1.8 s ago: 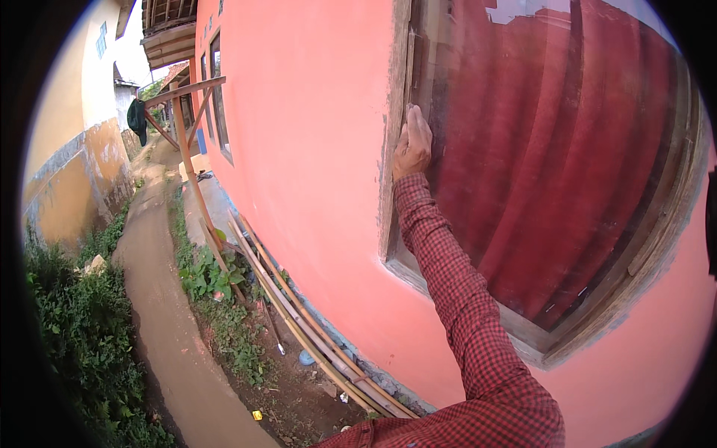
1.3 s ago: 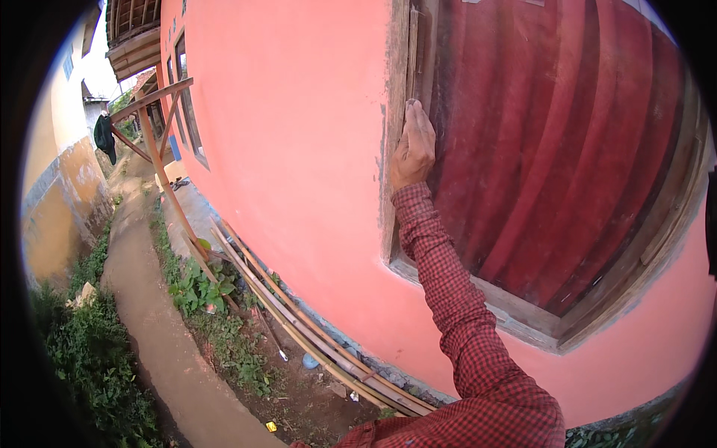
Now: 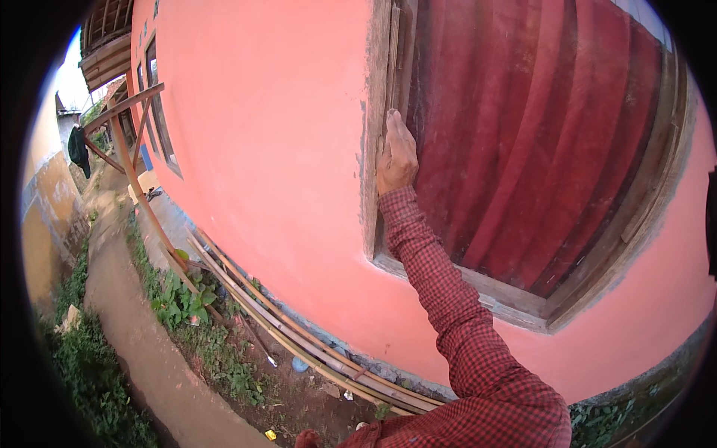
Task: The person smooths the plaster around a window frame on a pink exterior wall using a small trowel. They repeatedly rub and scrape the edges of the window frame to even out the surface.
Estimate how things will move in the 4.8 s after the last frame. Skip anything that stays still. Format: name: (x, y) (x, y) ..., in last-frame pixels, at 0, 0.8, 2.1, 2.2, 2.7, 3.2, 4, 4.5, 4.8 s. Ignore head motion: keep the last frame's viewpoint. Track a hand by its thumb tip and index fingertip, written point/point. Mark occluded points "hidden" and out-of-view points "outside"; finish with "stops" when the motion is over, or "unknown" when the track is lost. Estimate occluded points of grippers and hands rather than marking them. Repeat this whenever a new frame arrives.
small folded piece of sandpaper: (391, 113) (381, 163) (442, 351) (461, 349) (554, 322) (637, 342) (679, 350) (705, 248) (696, 150)
left hand: (312, 429)/(313, 426) (328, 440)/(327, 434) outside outside (392, 412)/(390, 408) (403, 400)/(405, 391) (619, 272)/(618, 243) (614, 274)/(615, 248) (607, 277)/(612, 251)
right hand: (390, 131)/(391, 111) (386, 185)/(380, 166) (447, 347)/(435, 342) (467, 347)/(455, 340) (553, 333)/(550, 321) (635, 351)/(640, 340) (673, 355)/(682, 349) (698, 263)/(707, 249) (693, 173)/(699, 156)

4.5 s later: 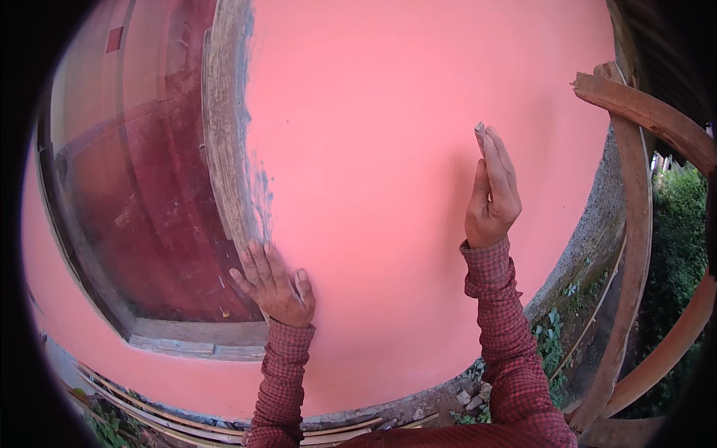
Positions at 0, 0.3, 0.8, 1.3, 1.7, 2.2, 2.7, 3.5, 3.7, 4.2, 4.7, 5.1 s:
small folded piece of sandpaper: (481, 136) (299, 10) (261, 10) outside outside outside outside outside outside hidden hidden hidden
left hand: (296, 271)/(263, 243) (302, 274)/(277, 245) (297, 279)/(280, 249) (297, 279)/(278, 251) unknown
right hand: (482, 166)/(483, 134) (328, 45)/(304, 10) (288, 38)/(266, 11) outside outside outside outside outside outside unknown

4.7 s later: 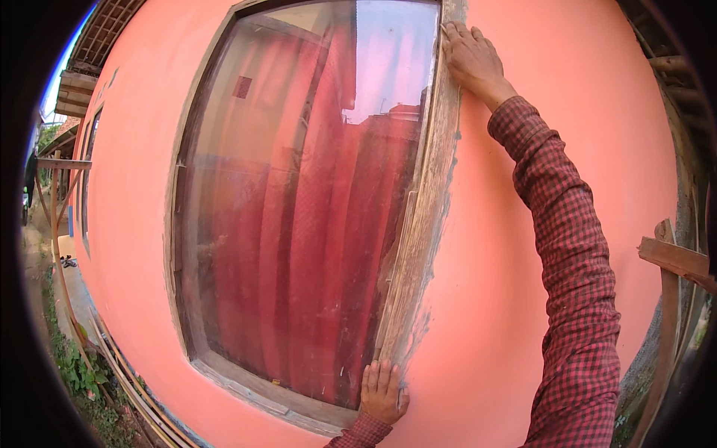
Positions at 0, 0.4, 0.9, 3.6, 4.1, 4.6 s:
small folded piece of sandpaper: (447, 29) (463, 17) (460, 15) hidden hidden (410, 246)
left hand: (405, 390)/(393, 367) (409, 392)/(398, 370) (407, 396)/(396, 374) (415, 396)/(407, 374) (413, 397)/(403, 374) (408, 389)/(397, 365)
right hand: (446, 43)/(449, 26) (467, 27)/(467, 15) (461, 12)/(465, 14) unknown

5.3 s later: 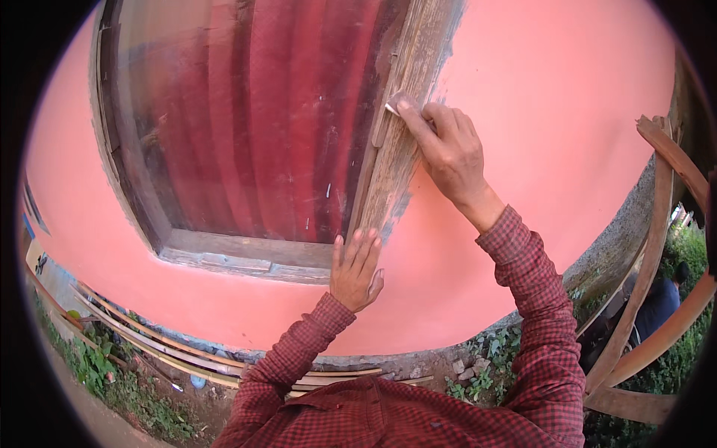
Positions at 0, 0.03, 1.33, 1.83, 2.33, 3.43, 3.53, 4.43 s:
small folded piece of sandpaper: (398, 104) (407, 85) (366, 250) (357, 268) (348, 285) hidden hidden (373, 98)
left hand: (378, 268)/(376, 236) (373, 286)/(374, 256) (302, 387)/(303, 380) (263, 291)/(258, 270) (262, 266)/(256, 245) (267, 271)/(263, 250) (269, 273)/(264, 251) (223, 250)/(210, 230)
right hand: (424, 112)/(408, 89) (428, 108)/(413, 85) (382, 259)/(367, 245) (360, 281)/(357, 268) (351, 299)/(349, 286) outside outside (366, 118)/(367, 94)

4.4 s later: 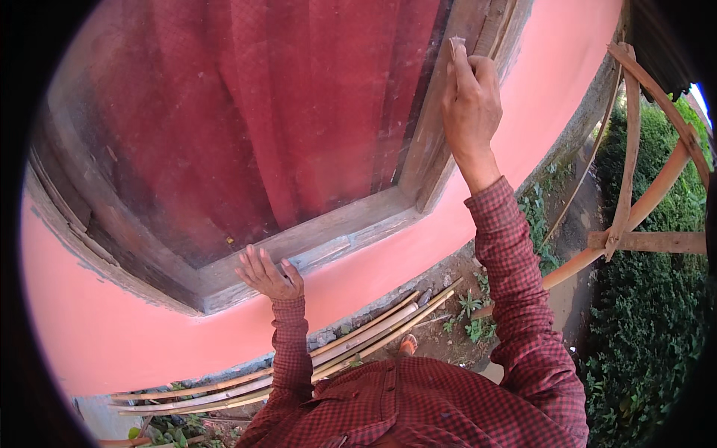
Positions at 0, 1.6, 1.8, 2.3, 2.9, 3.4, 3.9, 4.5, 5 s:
small folded piece of sandpaper: (457, 46) (429, 112) (398, 185) (477, 239) (462, 278) (442, 279) (432, 251) (377, 232) (363, 234)
left hand: (281, 259)/(260, 246) (286, 271)/(261, 260) (278, 265)/(251, 255) (269, 261)/(242, 248) (297, 286)/(274, 270) (351, 413)/(345, 410) (362, 369)/(358, 366) (381, 393)/(375, 389) (378, 393)/(372, 391)
right hand: (449, 65)/(451, 42) (421, 148)/(410, 127) (417, 193)/(402, 177) (480, 247)/(475, 238) (464, 282)/(460, 281) (446, 280)/(437, 278) (439, 251)/(427, 248) (390, 238)/(377, 230) (375, 237)/(363, 233)

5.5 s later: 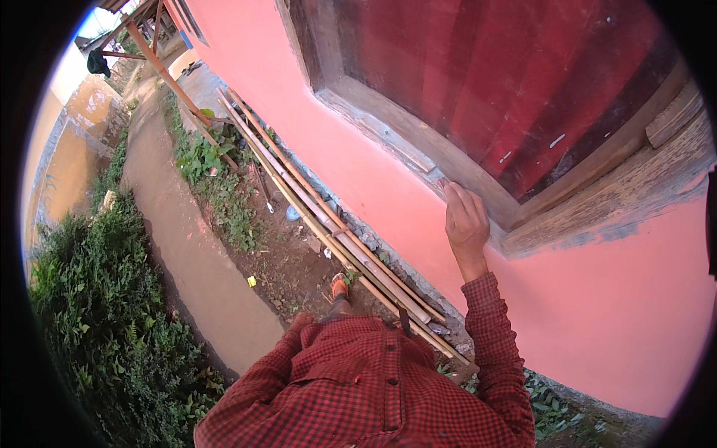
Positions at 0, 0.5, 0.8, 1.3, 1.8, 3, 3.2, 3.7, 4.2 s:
small folded piece of sandpaper: (444, 185) (417, 158) (418, 158) (374, 124) (328, 91) hidden hidden hidden hidden
left hand: (313, 317)/(314, 312) (325, 303)/(328, 299) (319, 315)/(320, 313) (320, 320)/(320, 315) (304, 309)/(305, 307) (495, 268)/(504, 235) (504, 306)/(521, 280) (439, 291)/(443, 258) (362, 266)/(359, 239)
right hand: (451, 198)/(448, 185) (435, 174)/(426, 161) (431, 173)/(421, 161) (392, 145)/(377, 126) (333, 102)/(326, 92) unknown

